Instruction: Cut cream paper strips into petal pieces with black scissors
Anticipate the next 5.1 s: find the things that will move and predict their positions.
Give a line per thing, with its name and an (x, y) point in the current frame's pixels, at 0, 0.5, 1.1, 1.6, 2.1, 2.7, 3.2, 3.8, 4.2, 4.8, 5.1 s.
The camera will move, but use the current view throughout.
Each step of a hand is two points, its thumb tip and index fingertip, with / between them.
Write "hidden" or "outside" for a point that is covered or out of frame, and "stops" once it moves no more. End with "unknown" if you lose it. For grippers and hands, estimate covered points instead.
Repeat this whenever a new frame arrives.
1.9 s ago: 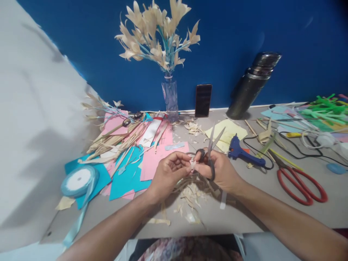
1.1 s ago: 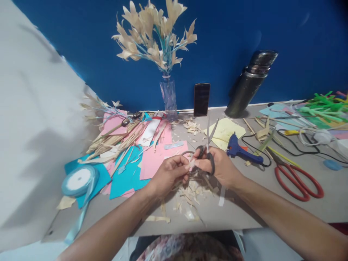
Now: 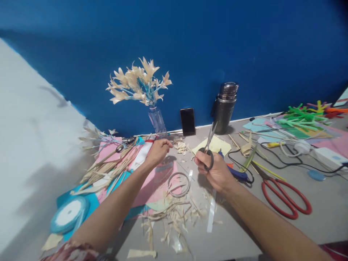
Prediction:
black scissors: (207, 150) (170, 205) (191, 225) (208, 217) (231, 204) (191, 172) (183, 174) (182, 173) (173, 176) (187, 168) (174, 180)
short cream paper strip: hidden hidden hidden hidden hidden (174, 187) (170, 180) (174, 181) (170, 182) (165, 193) (168, 187)
left hand: (169, 149)/(172, 148) (159, 247)/(169, 201) (190, 233)/(197, 237) (199, 230)/(206, 208) (175, 181)/(176, 187) (173, 183)/(172, 188) (166, 182)/(169, 186) (166, 182)/(169, 189) (167, 183)/(168, 190) (162, 188)/(163, 196) (165, 186)/(167, 193)
right hand: (196, 152)/(200, 160) (163, 239)/(174, 233) (195, 238)/(193, 236) (203, 223)/(209, 229) (225, 213)/(235, 214) (180, 178)/(182, 174) (177, 178)/(177, 174) (185, 174)/(181, 168) (175, 181)/(169, 174) (181, 174)/(182, 170) (173, 186)/(171, 179)

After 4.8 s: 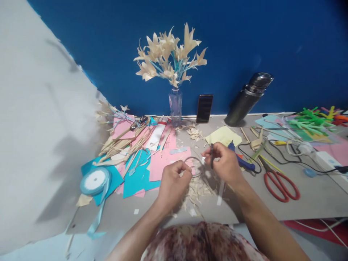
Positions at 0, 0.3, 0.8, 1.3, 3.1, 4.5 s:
black scissors: (212, 155) (199, 164) (203, 165) (199, 166) hidden (198, 176)
short cream paper strip: (191, 174) (193, 169) (196, 168) (194, 170) (184, 162) (186, 162)
left hand: (188, 169)/(189, 176) (190, 168)/(192, 173) (192, 167)/(196, 171) (191, 169)/(196, 173) (183, 158)/(184, 162) (185, 160)/(185, 166)
right hand: (205, 159)/(206, 157) (197, 169)/(196, 163) (200, 168)/(200, 164) (197, 170)/(196, 164) unknown

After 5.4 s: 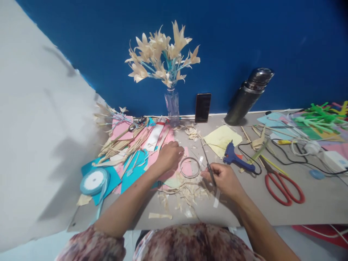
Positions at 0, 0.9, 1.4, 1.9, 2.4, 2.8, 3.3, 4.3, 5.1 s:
black scissors: (209, 168) (207, 164) (207, 164) (205, 156) (201, 160) (203, 158) (186, 171) (187, 174) (195, 162)
short cream paper strip: (181, 149) (190, 174) (188, 179) (189, 169) (190, 170) (188, 164) (173, 159) (170, 159) (177, 160)
left hand: (181, 153)/(183, 155) (189, 170)/(189, 176) (186, 180)/(184, 179) (188, 168)/(185, 169) (190, 170)/(186, 173) (187, 165)/(186, 166) (173, 159)/(170, 160) (170, 159)/(167, 159) (177, 157)/(173, 157)
right hand: (201, 172)/(210, 179) (191, 174)/(193, 169) (199, 173)/(196, 170) (194, 166)/(192, 162) (191, 168)/(191, 165) (189, 163)/(193, 161) (186, 179)/(184, 182) (184, 184)/(191, 190) (186, 169)/(186, 166)

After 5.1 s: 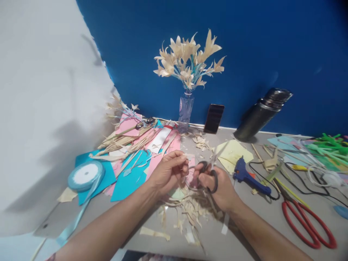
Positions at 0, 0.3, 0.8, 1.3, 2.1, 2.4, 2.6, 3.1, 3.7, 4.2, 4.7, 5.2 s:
black scissors: (208, 169) (217, 168) (207, 167) (194, 180) (195, 179) (199, 177) (211, 170) (214, 169) (196, 181) stops
short cream paper strip: (188, 162) (199, 171) (193, 163) (189, 156) (189, 156) (187, 160) (193, 172) (197, 170) (183, 154) (185, 158) stops
left hand: (188, 158)/(184, 159) (201, 175)/(197, 174) (195, 164)/(189, 165) (193, 160)/(186, 161) (191, 159)/(185, 160) (187, 162)/(184, 161) (193, 168)/(190, 168) (197, 168)/(194, 172) (186, 159)/(181, 161) stops
right hand: (198, 174)/(196, 172) (200, 172)/(202, 168) (200, 170)/(196, 178) (191, 184)/(191, 199) (193, 185)/(198, 201) (199, 181)/(195, 194) (197, 176)/(197, 174) (199, 173)/(201, 171) (193, 190)/(193, 200) (192, 190)/(196, 202) (192, 192)/(198, 203) (189, 193)/(199, 205)

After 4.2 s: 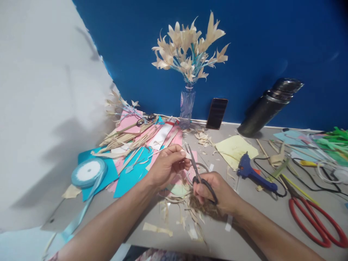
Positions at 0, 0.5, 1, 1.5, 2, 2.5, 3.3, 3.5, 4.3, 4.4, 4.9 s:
black scissors: (198, 178) (198, 179) (198, 180) (197, 180) (208, 169) (217, 166) (218, 160) (216, 162) (217, 162) (213, 161) (212, 165)
short cream paper strip: (187, 154) (187, 155) (185, 155) (184, 155) (186, 154) (199, 171) (200, 163) (201, 166) (201, 166) (202, 167) (198, 168)
left hand: (189, 154)/(183, 156) (190, 155)/(182, 156) (187, 154)/(181, 157) (187, 156)/(181, 158) (191, 156)/(185, 159) (199, 161)/(195, 168) (204, 169)/(197, 168) (205, 170)/(198, 170) (200, 163)/(197, 167) (199, 163)/(198, 169) (201, 168)/(194, 168)
right hand: (194, 187)/(198, 199) (194, 189)/(201, 200) (192, 190)/(202, 202) (191, 189)/(205, 203) (197, 176)/(198, 180) (201, 174)/(204, 168) (204, 167)/(204, 160) (202, 169)/(205, 162) (203, 169)/(207, 164) (202, 172)/(205, 166) (199, 175)/(202, 168)

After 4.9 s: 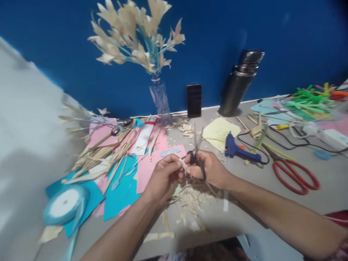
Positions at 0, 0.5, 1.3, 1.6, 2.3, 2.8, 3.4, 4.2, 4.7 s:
black scissors: (196, 157) (199, 155) (184, 173) (184, 174) (185, 173) (200, 155) (201, 156) (198, 155) (196, 153)
short cream paper strip: (183, 164) (185, 165) (168, 155) (168, 156) (169, 156) (182, 161) (185, 168) (187, 172) (184, 166)
left hand: (185, 163)/(180, 165) (185, 163)/(181, 166) (169, 155)/(165, 160) (169, 155)/(166, 160) (170, 155)/(166, 160) (181, 162)/(178, 164) (182, 163)/(179, 167) (187, 173)/(183, 174) (184, 165)/(180, 167)
right hand: (185, 172)/(188, 163) (185, 168)/(188, 161) (183, 185)/(186, 194) (183, 186)/(188, 194) (181, 186)/(193, 194) (184, 166)/(188, 160) (187, 168)/(189, 160) (190, 172)/(187, 165) (188, 163)/(188, 170)

